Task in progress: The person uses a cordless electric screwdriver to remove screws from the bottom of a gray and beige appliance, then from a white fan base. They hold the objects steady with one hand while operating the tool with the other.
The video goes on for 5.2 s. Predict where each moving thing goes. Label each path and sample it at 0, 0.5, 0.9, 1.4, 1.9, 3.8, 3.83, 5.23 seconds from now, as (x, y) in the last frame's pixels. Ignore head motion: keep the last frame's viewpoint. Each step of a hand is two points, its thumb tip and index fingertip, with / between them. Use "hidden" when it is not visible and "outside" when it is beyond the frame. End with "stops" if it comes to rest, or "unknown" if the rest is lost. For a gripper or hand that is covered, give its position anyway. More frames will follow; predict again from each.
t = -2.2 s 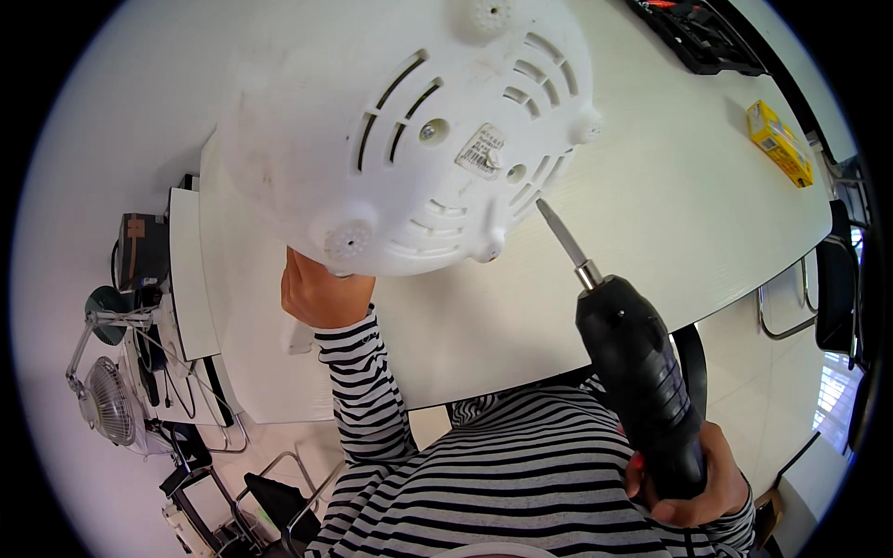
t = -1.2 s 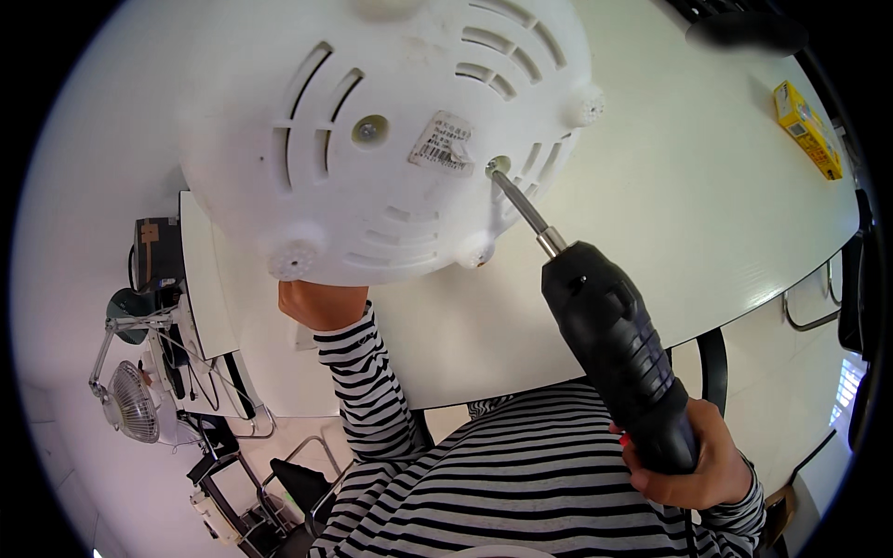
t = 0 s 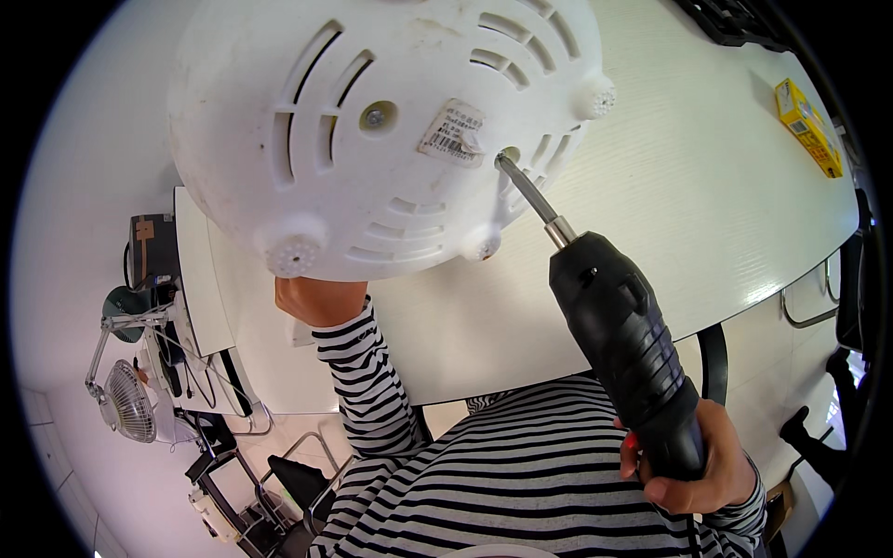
right hand: (646, 498)/(630, 424) (646, 493)/(629, 421) (647, 489)/(629, 426) (637, 488)/(631, 432) (639, 488)/(630, 432) (641, 482)/(628, 428) stops

